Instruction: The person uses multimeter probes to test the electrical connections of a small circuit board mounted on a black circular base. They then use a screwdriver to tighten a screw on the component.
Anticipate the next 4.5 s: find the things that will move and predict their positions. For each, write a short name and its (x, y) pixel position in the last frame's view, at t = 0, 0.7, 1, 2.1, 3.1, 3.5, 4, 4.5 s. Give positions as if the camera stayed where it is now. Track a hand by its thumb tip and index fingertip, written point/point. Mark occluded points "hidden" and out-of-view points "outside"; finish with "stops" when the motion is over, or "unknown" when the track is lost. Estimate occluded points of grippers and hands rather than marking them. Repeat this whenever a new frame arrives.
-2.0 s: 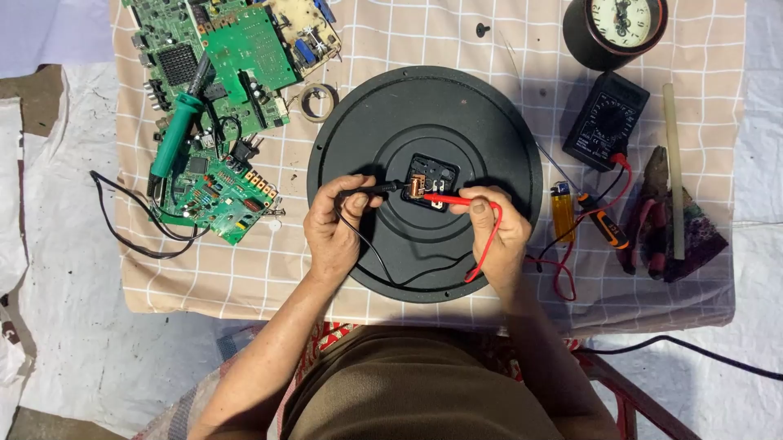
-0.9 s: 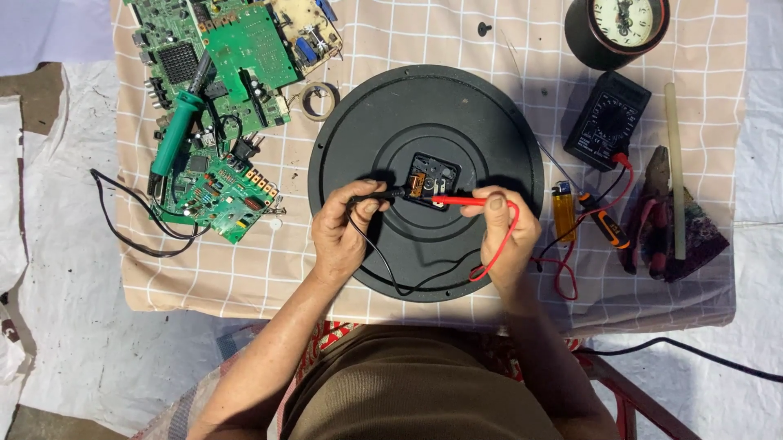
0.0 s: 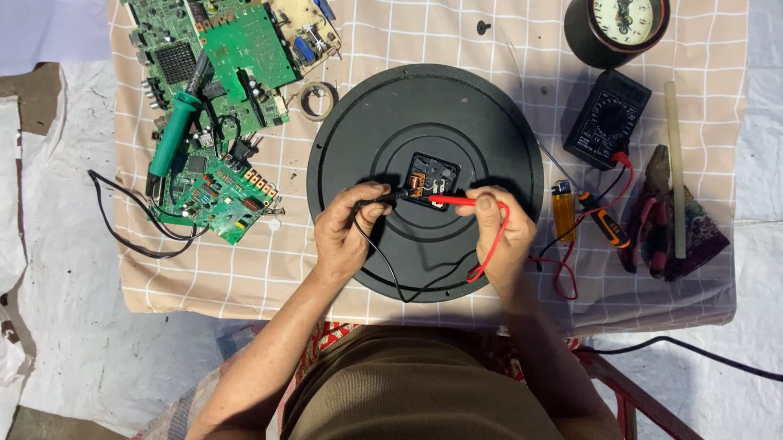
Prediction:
red multimeter probe: (459, 200) (465, 202) (455, 203) (474, 192) (459, 195) stops
left hand: (380, 203)/(381, 190) (381, 204)/(383, 190) (381, 204)/(383, 190) (355, 196)/(354, 179) (361, 194)/(358, 177) stops
right hand: (482, 197)/(470, 193) (496, 196)/(478, 195) (473, 200)/(461, 196) (514, 193)/(499, 188) (480, 196)/(474, 190) (477, 198)/(470, 190) (485, 196)/(475, 193) (484, 195)/(476, 192)

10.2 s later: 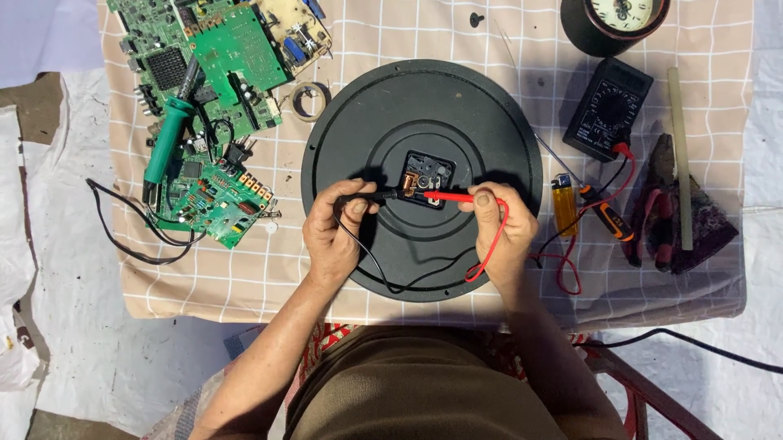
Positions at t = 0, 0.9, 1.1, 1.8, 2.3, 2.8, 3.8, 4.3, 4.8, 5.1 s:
red multimeter probe: (455, 197) (455, 196) (454, 195) (454, 193) (455, 193) (452, 192) (453, 182) (447, 187) (480, 186) (479, 187)
right hand: (480, 191)/(471, 188) (479, 192)/(470, 188) (479, 191)/(471, 188) (476, 192)/(470, 186) (480, 192)/(473, 187) (472, 191)/(468, 186) (469, 194)/(466, 181) (461, 198)/(461, 185) (518, 187)/(500, 183) (517, 188)/(499, 184)

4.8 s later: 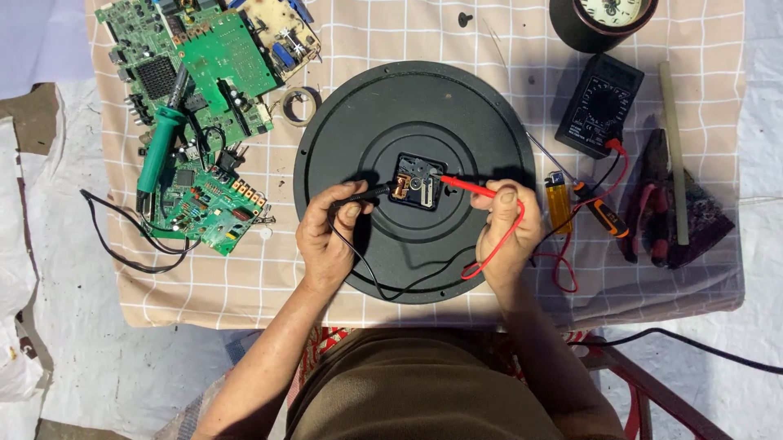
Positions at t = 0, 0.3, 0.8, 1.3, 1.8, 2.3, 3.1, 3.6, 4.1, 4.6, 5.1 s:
red multimeter probe: (471, 187) (470, 188) (461, 196) (457, 195) (459, 196) (462, 198) (463, 209) (469, 212) (462, 220) (459, 215) (454, 214)
black multimeter probe: (366, 194) (366, 195) (379, 202) (378, 200) (376, 200) (377, 201) stops
left hand: (355, 203)/(352, 188) (355, 204)/(352, 187) (375, 206)/(374, 195) (374, 205)/(374, 193) (371, 206)/(371, 194) (373, 206)/(373, 194) stops
right hand: (509, 188)/(492, 184) (508, 189)/(491, 185) (491, 191)/(477, 190) (481, 191)/(473, 189) (490, 190)/(479, 189) (495, 191)/(481, 193) (493, 199)/(479, 210) (505, 210)/(486, 213) (481, 223)/(473, 218) (482, 219)/(470, 214) (471, 214)/(464, 211)

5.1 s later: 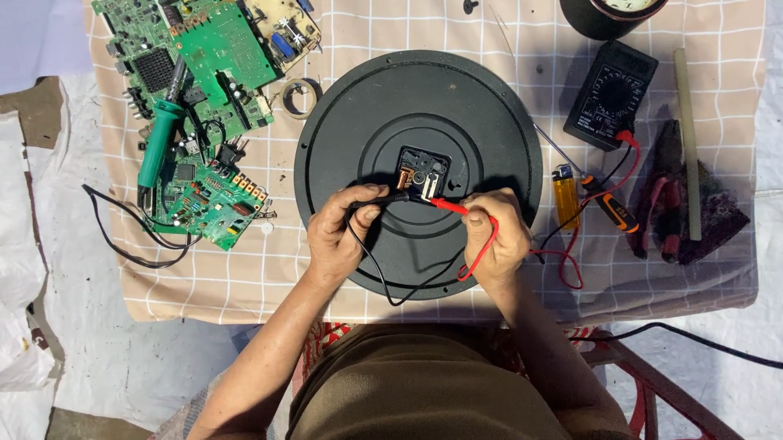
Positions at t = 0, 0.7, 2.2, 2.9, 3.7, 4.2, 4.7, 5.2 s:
red multimeter probe: (456, 209) (468, 200) (449, 201) (450, 200) (450, 201) (449, 201) (459, 189) (454, 190)
left hand: (377, 205)/(375, 191) (370, 202)/(368, 189) (355, 196)/(349, 178) (356, 200)/(352, 181) (356, 200)/(352, 181) (356, 199)/(352, 180) (358, 198)/(354, 185) (370, 200)/(366, 186)
right hand: (474, 208)/(467, 205) (502, 200)/(486, 198) (476, 199)/(463, 197) (479, 198)/(465, 196) (480, 197)/(466, 195) (476, 198)/(465, 195) (484, 193)/(474, 188) (476, 193)/(467, 188)

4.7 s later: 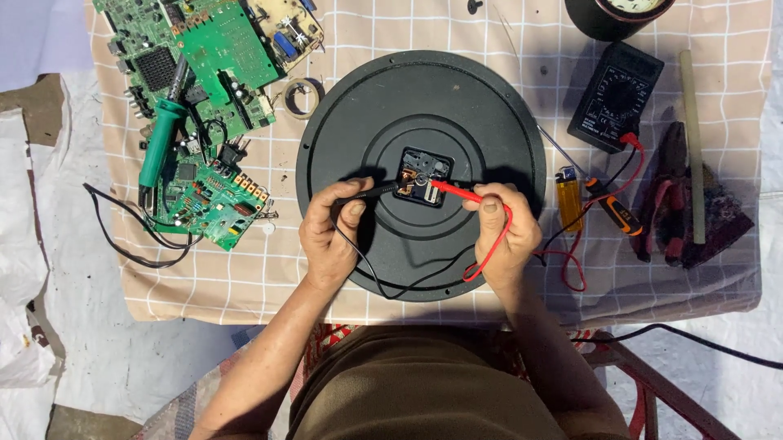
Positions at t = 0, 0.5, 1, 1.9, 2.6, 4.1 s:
black multimeter probe: (372, 192) (377, 195) (373, 187) (379, 190) (392, 196) (393, 198)
left hand: (360, 200)/(357, 186) (372, 201)/(369, 188) (366, 198)/(365, 189) (368, 202)/(366, 192) (380, 205)/(379, 193) (381, 206)/(378, 193)
right hand: (487, 196)/(477, 190) (480, 196)/(471, 190) (472, 197)/(466, 187) (509, 193)/(495, 186) (504, 192)/(489, 189) (519, 191)/(497, 192)

